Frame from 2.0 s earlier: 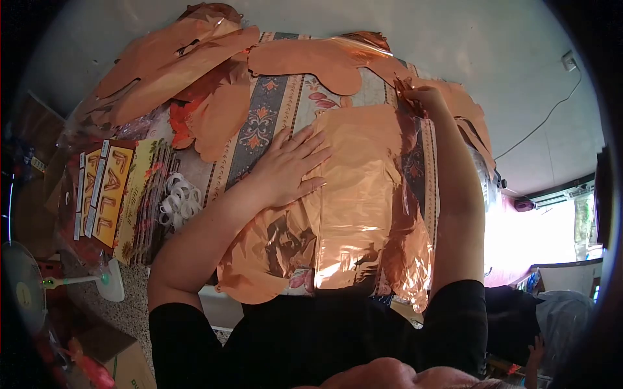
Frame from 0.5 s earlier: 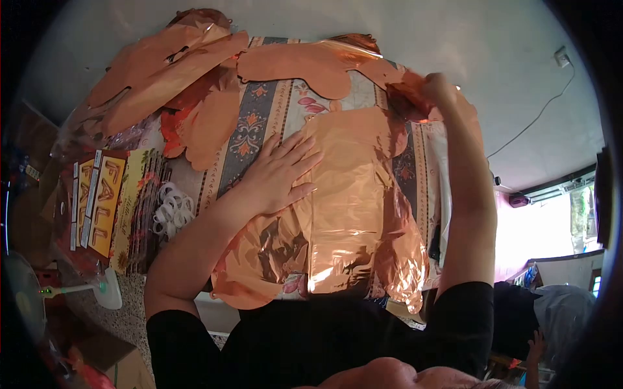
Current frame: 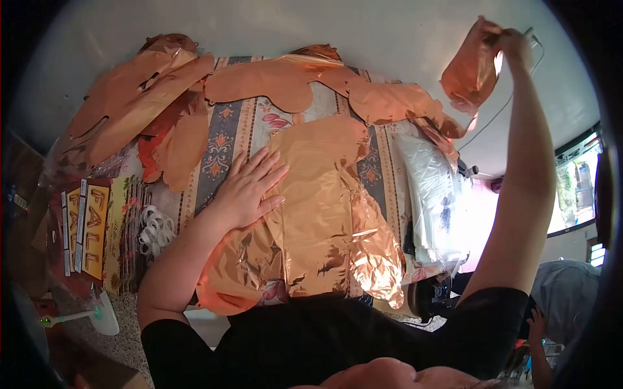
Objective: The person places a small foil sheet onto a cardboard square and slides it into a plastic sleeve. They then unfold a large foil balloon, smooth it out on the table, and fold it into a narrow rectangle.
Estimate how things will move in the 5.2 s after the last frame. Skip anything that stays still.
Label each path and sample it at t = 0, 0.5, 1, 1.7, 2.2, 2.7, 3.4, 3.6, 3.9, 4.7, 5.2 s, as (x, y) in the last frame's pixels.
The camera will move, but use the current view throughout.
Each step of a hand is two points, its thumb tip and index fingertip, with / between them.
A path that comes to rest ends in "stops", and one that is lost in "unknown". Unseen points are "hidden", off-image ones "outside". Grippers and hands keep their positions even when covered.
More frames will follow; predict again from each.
copper foil letter balloon: (472, 70) (460, 39) (442, 74) (323, 185) (309, 207) (309, 207) (309, 207) (300, 206) (327, 205) (327, 207) (329, 195)
large copper foil balloon: (304, 216) (304, 216) (304, 216) (304, 216) (304, 216) (304, 216) (304, 216) (304, 216) (262, 231) (253, 233) (260, 221)
right hand: (503, 34)/(502, 29) (528, 11)/(525, 7) (492, 6)/(488, 2) (340, 294)/(331, 287) (374, 202)/(381, 195) (421, 284)/(424, 283) (363, 284)/(356, 263) (305, 239)/(309, 194) (332, 256)/(333, 209) (290, 240)/(287, 197) (290, 240)/(288, 195)

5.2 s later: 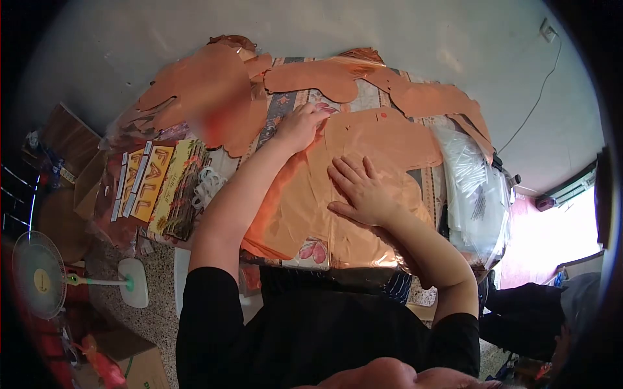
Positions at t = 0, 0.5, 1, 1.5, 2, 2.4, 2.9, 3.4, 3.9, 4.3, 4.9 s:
copper foil letter balloon: (370, 175) (368, 178) (364, 192) (367, 194) (372, 191) (366, 191) (363, 190) (365, 188) (367, 187) stops
large copper foil balloon: (307, 194) (305, 202) (307, 207) (306, 211) (309, 206) (302, 209) (296, 206) (298, 202) stops
left hand: (314, 123)/(325, 116) (317, 142)/(324, 138) (302, 250)/(308, 237) (299, 250)/(305, 241) (318, 268)/(325, 251) (304, 260)/(307, 245) (302, 256)/(306, 243) (298, 254)/(303, 243) (299, 231)/(302, 221) (326, 161)/(328, 145) (326, 164)/(325, 144)
right hand: (331, 206)/(332, 167) (334, 206)/(334, 165) (356, 210)/(349, 169) (339, 263)/(335, 244) (362, 259)/(355, 236) (339, 270)/(333, 243) (326, 271)/(321, 240) unknown

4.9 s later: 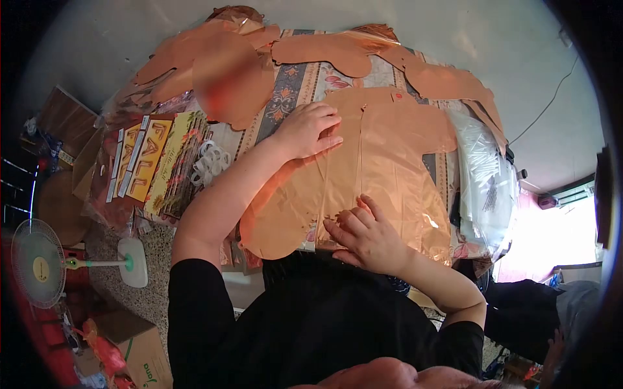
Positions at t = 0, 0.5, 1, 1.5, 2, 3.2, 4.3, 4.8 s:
copper foil letter balloon: (382, 165) (385, 170) (383, 172) (384, 170) (366, 165) (371, 171) (364, 166) (369, 171)
right hand: (336, 257)/(328, 223) (398, 145)/(396, 126) (371, 125)/(374, 105) (375, 108)/(374, 105) (349, 94)/(338, 89) (397, 200)/(401, 183) (349, 106)/(337, 94) (401, 142)/(396, 129)

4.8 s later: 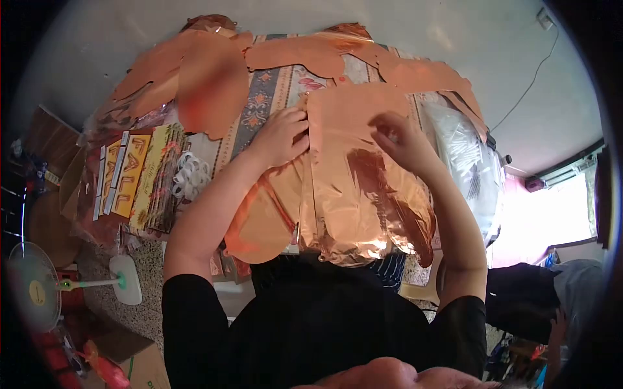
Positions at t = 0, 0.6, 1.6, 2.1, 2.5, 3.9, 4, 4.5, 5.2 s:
left hand: (306, 139)/(309, 125) (307, 138)/(306, 127) (305, 137)/(307, 125) (291, 122)/(295, 113) (304, 137)/(305, 121) (342, 154)/(346, 129) unknown
right hand: (376, 138)/(371, 125) (379, 197)/(378, 184) (327, 235)/(331, 189) (328, 236)/(330, 188) (329, 236)/(332, 188) (380, 189)/(381, 182) (378, 190)/(379, 183) (358, 218)/(358, 185) (358, 218)/(357, 186)

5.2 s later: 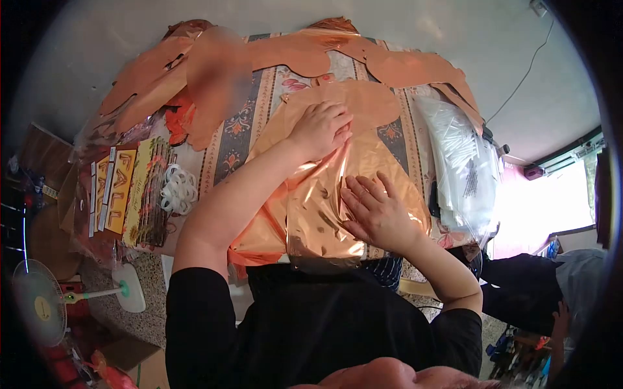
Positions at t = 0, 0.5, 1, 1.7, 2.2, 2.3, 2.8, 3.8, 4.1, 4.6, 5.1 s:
copper foil letter balloon: (329, 173) (331, 176) (329, 178) (336, 180) (334, 179) (333, 178) (333, 172) (326, 191) (325, 188) (321, 190) (321, 182)
large copper foil balloon: (273, 209) (273, 209) (273, 209) (274, 221) (273, 217) (272, 217) (269, 217) (267, 223) (268, 221) (267, 222) (264, 205)
left hand: (347, 135)/(349, 117) (347, 135)/(349, 117) (347, 136)/(348, 116) (347, 135)/(349, 117) (348, 135)/(348, 119) (348, 135)/(347, 121) (336, 127)/(341, 119) (334, 126)/(338, 124) (334, 126)/(339, 124) (336, 130)/(338, 125) (326, 104)/(330, 91)
right hand: (348, 224)/(345, 191) (373, 155)/(362, 143) (376, 202)/(369, 191) (413, 187)/(421, 183) (413, 183)/(415, 188) (413, 172)/(411, 181) (292, 199)/(292, 193) (358, 185)/(342, 153) (343, 175)/(352, 137) (330, 189)/(344, 147) (328, 191)/(342, 146)

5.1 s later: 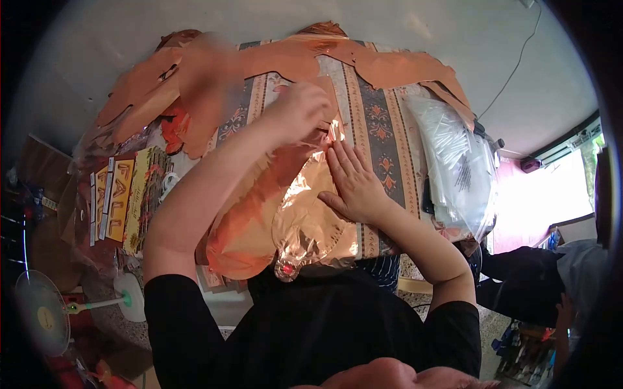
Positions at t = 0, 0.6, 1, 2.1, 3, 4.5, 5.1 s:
large copper foil balloon: (259, 209) (268, 197) (269, 196) (259, 205) (300, 198) (311, 200) (313, 198)
left hand: (315, 108)/(319, 95) (339, 129)/(339, 103) (338, 105)/(337, 83) (215, 253)/(210, 255) (313, 269)/(312, 262) (302, 217)/(309, 173) (304, 221)/(314, 174)

